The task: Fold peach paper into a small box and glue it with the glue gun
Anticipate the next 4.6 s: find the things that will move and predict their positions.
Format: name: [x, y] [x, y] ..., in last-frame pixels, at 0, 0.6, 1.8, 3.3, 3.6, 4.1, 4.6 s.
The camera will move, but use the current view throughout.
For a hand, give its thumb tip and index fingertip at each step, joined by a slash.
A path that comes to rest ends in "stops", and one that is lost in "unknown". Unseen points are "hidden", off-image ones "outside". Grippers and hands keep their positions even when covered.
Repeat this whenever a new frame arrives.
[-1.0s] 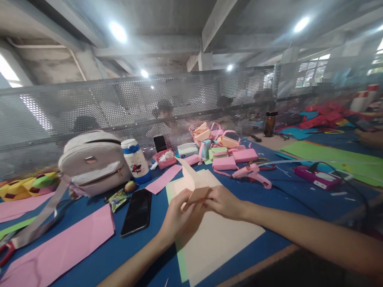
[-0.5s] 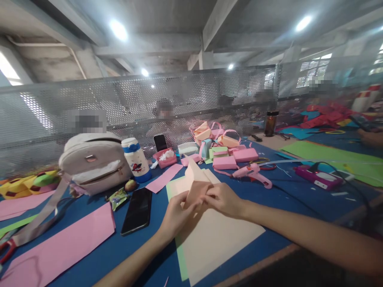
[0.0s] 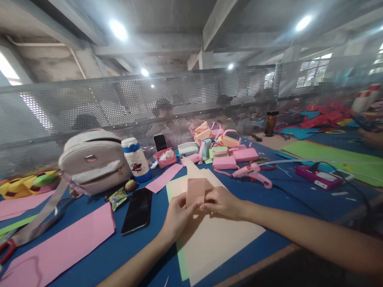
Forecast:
creased peach paper: [195, 184] [196, 183] [194, 185] [186, 170] [187, 172] [189, 168] [187, 170]
left hand: [204, 201]/[203, 201] [201, 199]/[200, 193] [202, 203]/[202, 207] [184, 195]/[197, 189] [182, 198]/[198, 192] [180, 184]/[167, 167] [187, 187]/[183, 182]
right hand: [198, 207]/[203, 212] [199, 200]/[212, 210] [203, 189]/[213, 203] [210, 185]/[206, 188] [202, 190]/[200, 180] [205, 181]/[203, 175] [206, 181]/[203, 173]

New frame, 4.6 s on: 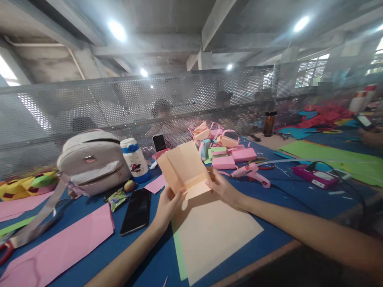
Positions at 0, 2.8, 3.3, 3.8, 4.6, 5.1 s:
creased peach paper: [186, 171] hidden [184, 213] [168, 190] [196, 181] [193, 173]
right hand: [204, 181]/[202, 173] [200, 214]/[187, 187] [200, 208]/[188, 184] [202, 222]/[185, 193] [195, 214]/[188, 204] [199, 189]/[194, 178]

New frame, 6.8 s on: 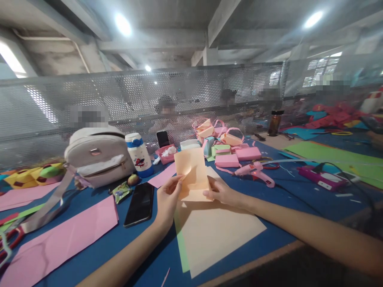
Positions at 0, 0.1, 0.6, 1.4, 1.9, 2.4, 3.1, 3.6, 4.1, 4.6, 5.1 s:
left hand: [185, 180]/[184, 178] [184, 179]/[184, 178] [184, 178]/[179, 174] [189, 182]/[187, 178] [191, 184]/[188, 184] [189, 183]/[187, 196] unknown
right hand: [201, 194]/[194, 182] [201, 197]/[194, 182] [201, 196]/[194, 183] [203, 188]/[199, 176] [205, 195]/[203, 191] [205, 192]/[202, 199] [202, 209]/[208, 204] [203, 211]/[205, 203] [203, 204]/[202, 197] [200, 204]/[205, 197] [200, 203]/[201, 194]

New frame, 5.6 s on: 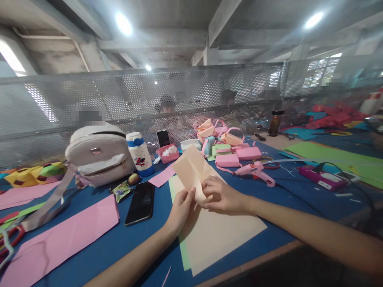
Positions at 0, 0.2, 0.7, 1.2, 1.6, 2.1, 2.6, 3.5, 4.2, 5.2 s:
creased peach paper: [193, 172] [193, 172] [195, 171] [193, 172] [194, 171] [194, 169] [195, 167] [195, 167] [199, 164] [203, 171]
left hand: [198, 187]/[200, 199] [198, 186]/[199, 199] [196, 186]/[197, 189] [197, 186]/[199, 185] [198, 186]/[200, 186] [202, 188]/[204, 193] [201, 188]/[206, 190] [200, 186]/[204, 197] [205, 193]/[208, 183] [207, 194]/[206, 174]
right hand: [202, 208]/[207, 205] [201, 206]/[204, 200] [203, 198]/[199, 192] [202, 204]/[203, 199] [202, 202]/[205, 201] [202, 198]/[206, 194] [201, 198]/[205, 194] [203, 197]/[204, 195] [202, 193]/[203, 194] [203, 198]/[200, 204]

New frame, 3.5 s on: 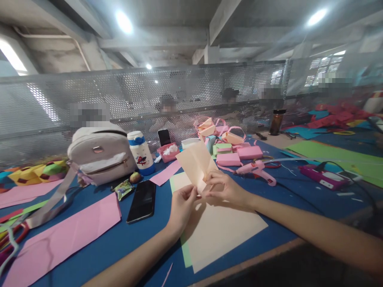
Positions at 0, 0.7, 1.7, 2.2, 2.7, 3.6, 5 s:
creased peach paper: [196, 166] [200, 163] [204, 169] [208, 169] [201, 163] [197, 159] [188, 169]
left hand: [202, 185]/[205, 196] [206, 191]/[209, 181] [208, 192]/[207, 173] [206, 197]/[210, 174] [200, 188]/[192, 170] [201, 186]/[202, 181] [192, 184]/[193, 193]
right hand: [204, 196]/[205, 194] [203, 191]/[204, 192] [204, 196]/[201, 203] unknown

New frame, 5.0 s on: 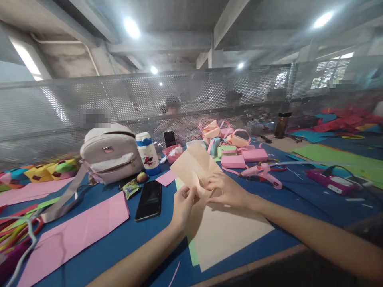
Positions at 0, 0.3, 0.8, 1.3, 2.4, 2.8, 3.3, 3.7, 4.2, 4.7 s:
creased peach paper: [195, 170] [197, 170] [201, 170] [202, 170] [207, 169] [212, 175] [216, 184] stops
left hand: [199, 184]/[199, 193] [204, 186]/[206, 188] [209, 190]/[212, 188] [206, 195]/[213, 192] [211, 193]/[212, 200] [213, 191]/[215, 199] [211, 190]/[213, 185] [210, 189]/[213, 189] [213, 192]/[213, 199] [213, 193]/[212, 201]
right hand: [204, 204]/[207, 198] [208, 201]/[212, 199] [211, 203]/[208, 193] [211, 204]/[207, 193] [210, 189]/[214, 197] [212, 183]/[210, 179] [212, 182]/[212, 183] [212, 183]/[212, 186] [211, 184]/[212, 188] [211, 187]/[217, 179]

